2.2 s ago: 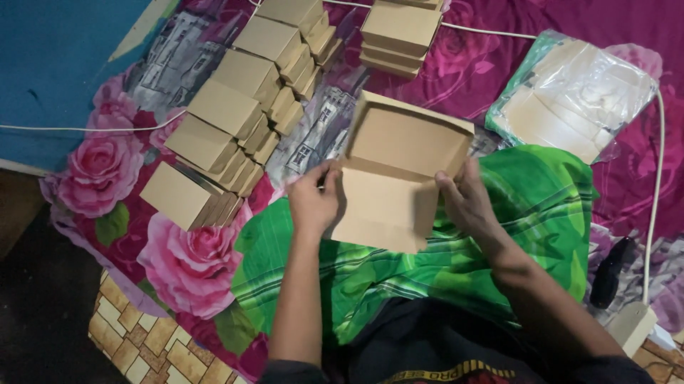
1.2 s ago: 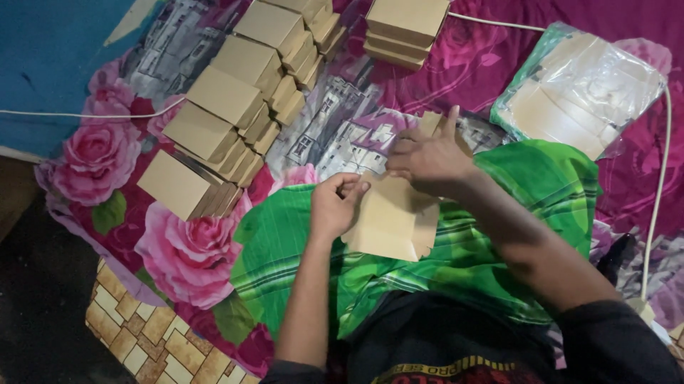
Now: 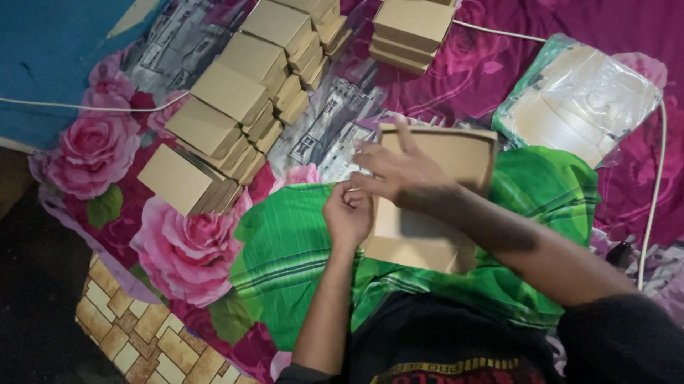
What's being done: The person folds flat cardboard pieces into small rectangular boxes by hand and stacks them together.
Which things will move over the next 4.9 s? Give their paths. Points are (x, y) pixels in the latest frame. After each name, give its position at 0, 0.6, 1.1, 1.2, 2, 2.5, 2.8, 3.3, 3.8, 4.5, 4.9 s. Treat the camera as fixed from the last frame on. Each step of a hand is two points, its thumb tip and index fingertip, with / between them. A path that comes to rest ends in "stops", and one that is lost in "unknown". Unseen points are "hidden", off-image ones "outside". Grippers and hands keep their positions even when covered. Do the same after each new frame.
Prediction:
brown cardboard box: (427, 201) (423, 183) (416, 185) (415, 186) (413, 187) (412, 173) (409, 172) (400, 191) (401, 195) stops
left hand: (362, 196)/(358, 185) (376, 195)/(372, 190) (370, 203)/(370, 193) (374, 210)/(372, 197) (371, 213)/(361, 199) (365, 203)/(354, 183) (359, 194)/(360, 181) (365, 202)/(366, 195) (355, 190)/(358, 185) (352, 189)/(353, 179) (355, 188)/(350, 183)
right hand: (365, 179)/(352, 171) (377, 201)/(374, 190) (375, 202)/(374, 192) (376, 197)/(373, 191) (378, 199)/(376, 194) (375, 188)/(374, 187) (371, 192)/(372, 191) (411, 166)/(411, 154) (383, 184)/(378, 158) (374, 178)/(378, 162) (374, 179)/(380, 177)

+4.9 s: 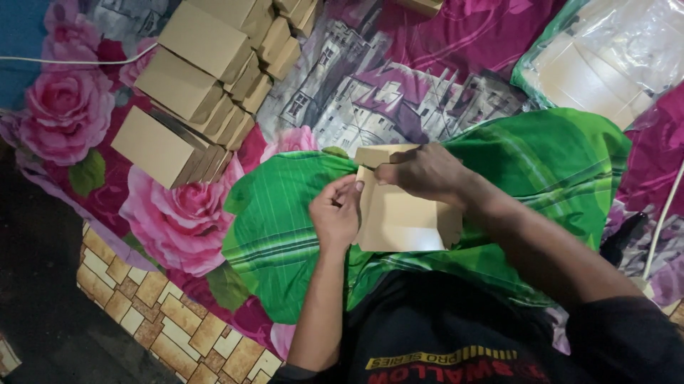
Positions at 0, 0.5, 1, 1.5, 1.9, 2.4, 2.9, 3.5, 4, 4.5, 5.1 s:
brown cardboard box: (407, 199) (420, 187) (425, 191) (425, 194) (426, 194) (424, 195) (423, 195) (421, 197) (423, 195) (412, 187) (398, 143)
left hand: (358, 184)/(353, 177) (367, 186)/(365, 179) (366, 187)/(360, 174) (376, 187)/(376, 177) (378, 189)/(376, 180) (378, 191)/(376, 179) (378, 192)/(375, 178) (382, 193)/(382, 180) (385, 193)/(382, 179) (364, 176)/(364, 168) (351, 150)/(309, 120)
right hand: (380, 178)/(388, 175) (381, 173)/(391, 182) (390, 171)/(394, 179) (392, 179)/(392, 185) (391, 184)/(396, 187) (393, 179)/(397, 186) (390, 177)/(394, 184) (381, 185)/(390, 181) (383, 180)/(389, 177) (402, 172)/(409, 175) (434, 126)/(444, 125)

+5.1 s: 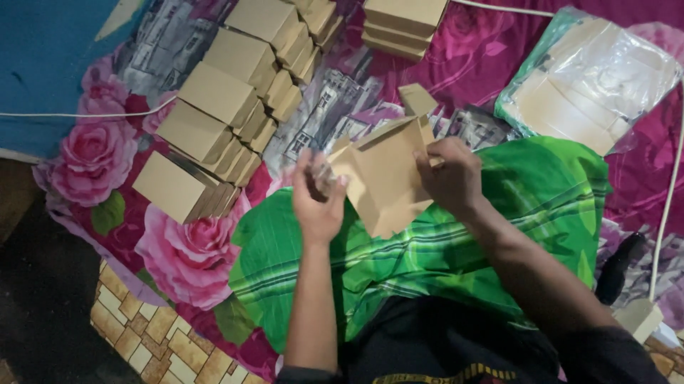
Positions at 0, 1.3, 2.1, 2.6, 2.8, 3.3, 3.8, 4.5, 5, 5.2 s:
brown cardboard box: (387, 171) (395, 230) (397, 227) (397, 223) (397, 224) (408, 229) (413, 235) (418, 230) (415, 229) (411, 228)
left hand: (343, 178)/(305, 154) (345, 178)/(353, 173) (337, 174)/(343, 161) (341, 186)/(351, 185) (355, 182)/(366, 179) (355, 177)/(365, 173) (363, 182)/(364, 183) (362, 182)/(361, 184) (362, 176)/(363, 179) (362, 175)/(358, 171)
right hand: (418, 154)/(427, 153) (400, 168)/(392, 165) (395, 166)/(384, 163) (395, 164)/(385, 164) (392, 170)/(382, 168) (392, 165)/(380, 162) (382, 171)/(370, 171) (383, 167)/(377, 170) (383, 167)/(379, 166) (384, 170)/(385, 166)

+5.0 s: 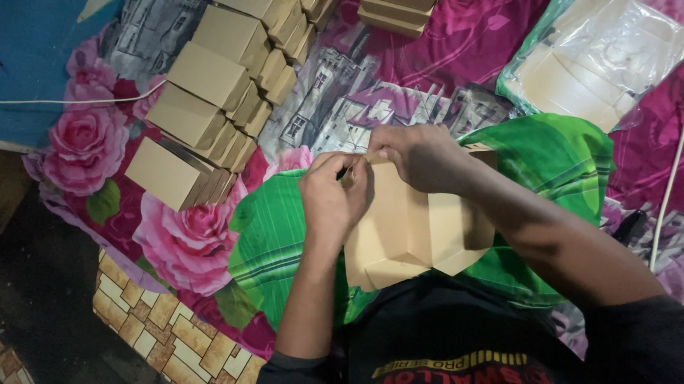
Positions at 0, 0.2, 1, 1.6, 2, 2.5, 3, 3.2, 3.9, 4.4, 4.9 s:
brown cardboard box: (417, 217) (412, 216) (411, 218) (406, 207) (384, 172) (376, 189) (323, 200) (331, 192) (336, 153) stops
left hand: (360, 163)/(361, 165) (361, 162)/(356, 157) (361, 166)/(364, 158) (377, 160)/(369, 137) (327, 178)/(307, 158) (324, 168)/(335, 165) (353, 198)/(375, 202) (367, 190)/(363, 181) (378, 184)/(360, 165) (384, 189)/(373, 172) (381, 189)/(371, 172)
right hand: (383, 152)/(379, 151) (384, 155)/(385, 151) (380, 165)/(382, 165) (396, 152)/(404, 152) (444, 118)/(450, 126) (429, 167)/(443, 127) (404, 187)/(387, 184) (406, 182)/(392, 178) (390, 192)/(391, 171) (395, 193)/(415, 180) (402, 186)/(405, 179)

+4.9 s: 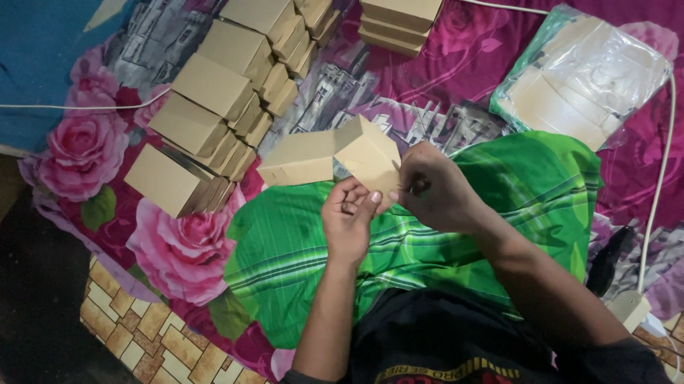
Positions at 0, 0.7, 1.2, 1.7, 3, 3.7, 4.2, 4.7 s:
brown cardboard box: (336, 158) (331, 169) (332, 167) (333, 167) (414, 132) (393, 140) (382, 129) (383, 123)
left hand: (377, 194)/(367, 177) (374, 195)/(373, 183) (376, 194)/(376, 187) (377, 195)/(379, 192) (375, 167)/(373, 168) (370, 171)/(346, 142) (357, 159)/(346, 140) (350, 149)/(345, 138)
right hand: (397, 189)/(400, 183) (396, 188)/(398, 184) (395, 189)/(402, 183) (395, 195)/(402, 182) (445, 103)/(454, 87) (439, 136)/(452, 133) (425, 158)/(420, 130) (427, 136)/(422, 118)

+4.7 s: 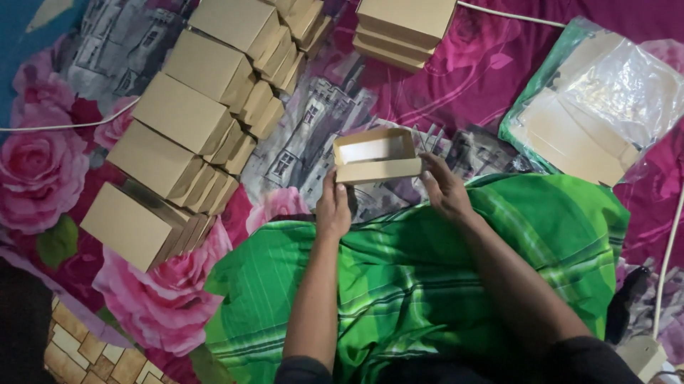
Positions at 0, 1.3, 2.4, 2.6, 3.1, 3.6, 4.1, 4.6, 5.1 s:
brown cardboard box: (376, 157) (380, 175) (379, 180) (376, 178) (377, 180) (378, 181) (367, 205) (368, 216) (376, 253)
left hand: (339, 185)/(334, 169) (345, 185)/(339, 179) (350, 192)/(347, 184) (350, 195)/(336, 181) (338, 193)/(328, 177) (341, 189)/(332, 172) (319, 187)/(324, 175) (315, 193)/(328, 182) (319, 247)/(326, 227)
right hand: (424, 173)/(419, 153) (423, 171)/(422, 162) (417, 183)/(413, 171) (413, 189)/(418, 170) (418, 187)/(422, 165) (415, 189)/(419, 164) (376, 239)/(394, 187) (410, 235)/(412, 184) (420, 259)/(423, 204)

